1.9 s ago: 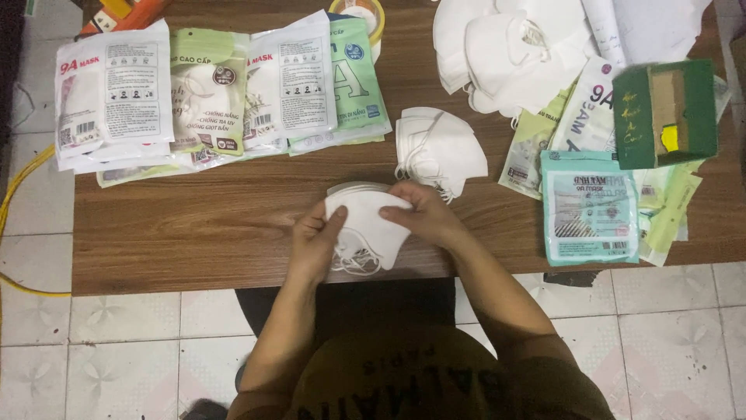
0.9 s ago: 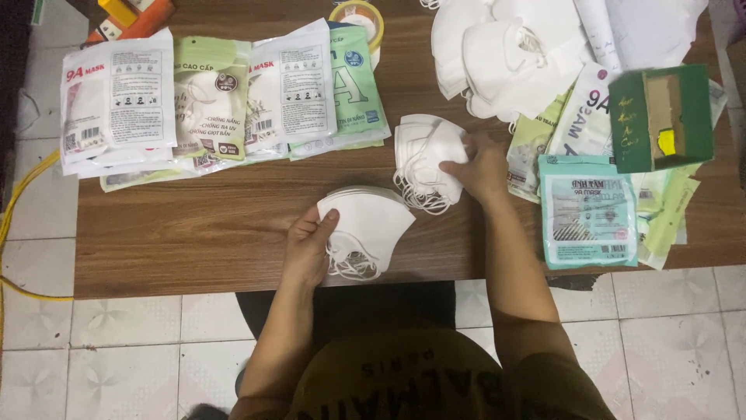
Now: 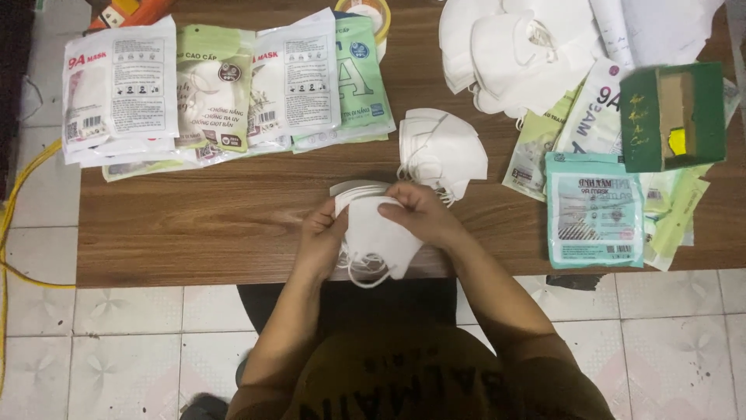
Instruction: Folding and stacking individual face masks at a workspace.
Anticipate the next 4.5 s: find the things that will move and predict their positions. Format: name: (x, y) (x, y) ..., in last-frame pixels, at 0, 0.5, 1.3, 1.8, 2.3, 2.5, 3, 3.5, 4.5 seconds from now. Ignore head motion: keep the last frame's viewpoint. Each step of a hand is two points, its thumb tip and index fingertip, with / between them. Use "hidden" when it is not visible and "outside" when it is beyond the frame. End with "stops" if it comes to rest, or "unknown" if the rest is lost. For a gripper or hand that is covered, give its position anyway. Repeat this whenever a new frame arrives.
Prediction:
white folded face mask: (381, 234) (380, 233) (380, 231) (374, 221) (376, 224) (375, 223) (376, 223) (371, 221) hidden
white folded face mask: (450, 152) (450, 152) (450, 152) (448, 149) (446, 150) (447, 149) (446, 150) (448, 154) (372, 226)
left hand: (347, 209)/(352, 198) (347, 210)/(355, 198) (363, 225)/(371, 204) (344, 216)/(354, 207) (347, 218)/(356, 208) (347, 218)/(357, 207) (348, 220)/(358, 206) (352, 217)/(358, 205) (345, 207)/(349, 203)
right hand: (382, 209)/(384, 206) (377, 210)/(385, 206) (386, 223)/(391, 197) (451, 161)/(477, 129) (445, 160)/(480, 128) (451, 163)/(477, 135) (447, 162)/(475, 123) (451, 153)/(461, 143) (448, 154)/(471, 127)

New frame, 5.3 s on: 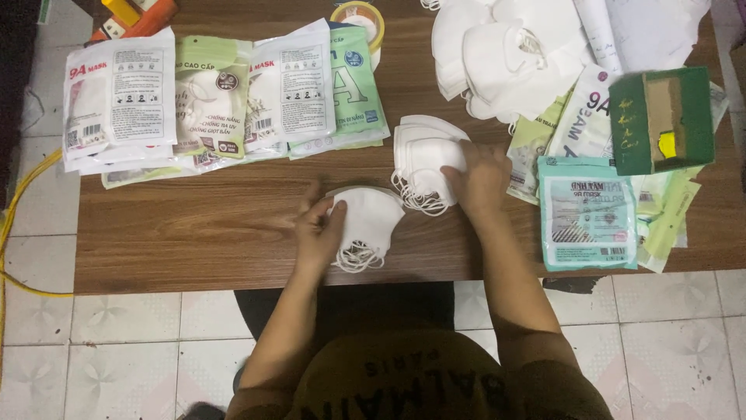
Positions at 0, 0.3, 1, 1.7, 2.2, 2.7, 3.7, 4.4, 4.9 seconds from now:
white folded face mask: (437, 167) (444, 170) (376, 218) (357, 221) (360, 225) (357, 220) hidden hidden hidden
white folded face mask: hidden hidden (441, 167) (441, 167) (439, 168) (442, 170) (369, 224) (357, 221) (360, 223)
left hand: (343, 204)/(343, 198) (330, 204)/(337, 198) (337, 205)/(346, 197) (307, 206)/(316, 197) (317, 207)/(327, 200) (317, 206)/(327, 199) (325, 208)/(337, 202) (316, 207)/(324, 199) (320, 209)/(327, 203)
right hand: (445, 167)/(461, 143) (456, 159)/(462, 155) (390, 199)/(396, 197) (448, 169)/(468, 144) (445, 174)/(469, 143) (457, 161)/(461, 156) (389, 205)/(394, 202) (433, 165)/(443, 146) (434, 171)/(446, 145)

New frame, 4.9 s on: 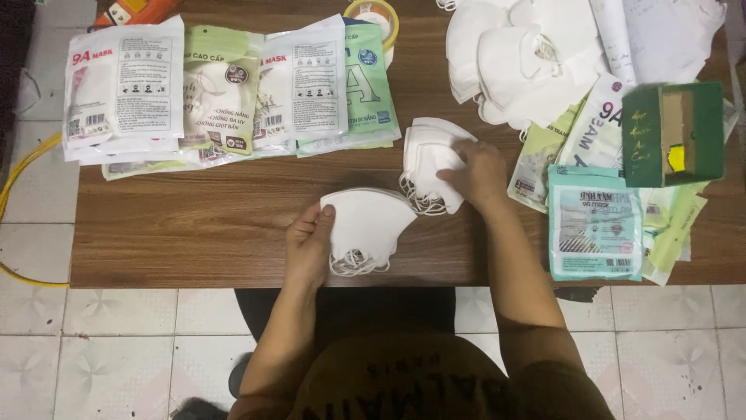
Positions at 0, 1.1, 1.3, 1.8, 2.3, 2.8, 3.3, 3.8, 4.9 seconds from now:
white folded face mask: (443, 171) (442, 172) (444, 175) (455, 173) (392, 233) (386, 235) (389, 220) (381, 246) (379, 235)
left hand: (326, 208)/(334, 202) (327, 209)/(336, 203) (327, 208)/(336, 202) (327, 209)/(334, 201) (339, 209)/(347, 201) (342, 214)/(356, 209) (337, 213)/(348, 207) (349, 220)/(361, 216) (350, 218)/(340, 187)
right hand: (441, 173)/(454, 148) (445, 174)/(453, 148) (446, 176)/(451, 155) (462, 165)/(473, 153) (401, 216)/(397, 195) (391, 215)/(389, 199) (410, 196)/(412, 186) (382, 228)/(383, 216) (438, 163)/(453, 135)

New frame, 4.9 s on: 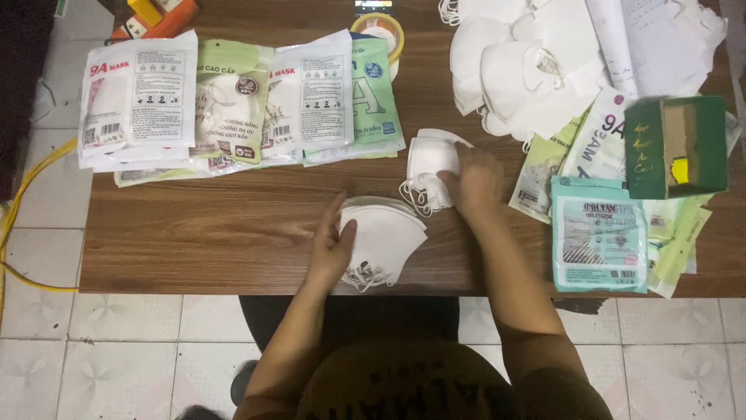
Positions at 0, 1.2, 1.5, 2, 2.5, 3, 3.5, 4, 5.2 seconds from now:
white folded face mask: (435, 170) (436, 163) (435, 165) (436, 166) (407, 237) (387, 248) (394, 244) (395, 242) hidden
white folded face mask: hidden hidden hidden hidden (441, 163) (441, 163) (436, 168) (436, 165) (395, 244)
left hand: (355, 224)/(346, 194) (361, 219)/(369, 217) (359, 217)/(368, 220) stops
right hand: (442, 172)/(457, 145) (439, 162)/(450, 142) (440, 168)/(454, 143) (445, 155)/(450, 148) (419, 216)/(422, 204) (399, 225)/(401, 219) (443, 171)/(461, 145) (448, 170)/(460, 157) (417, 217)/(419, 214)

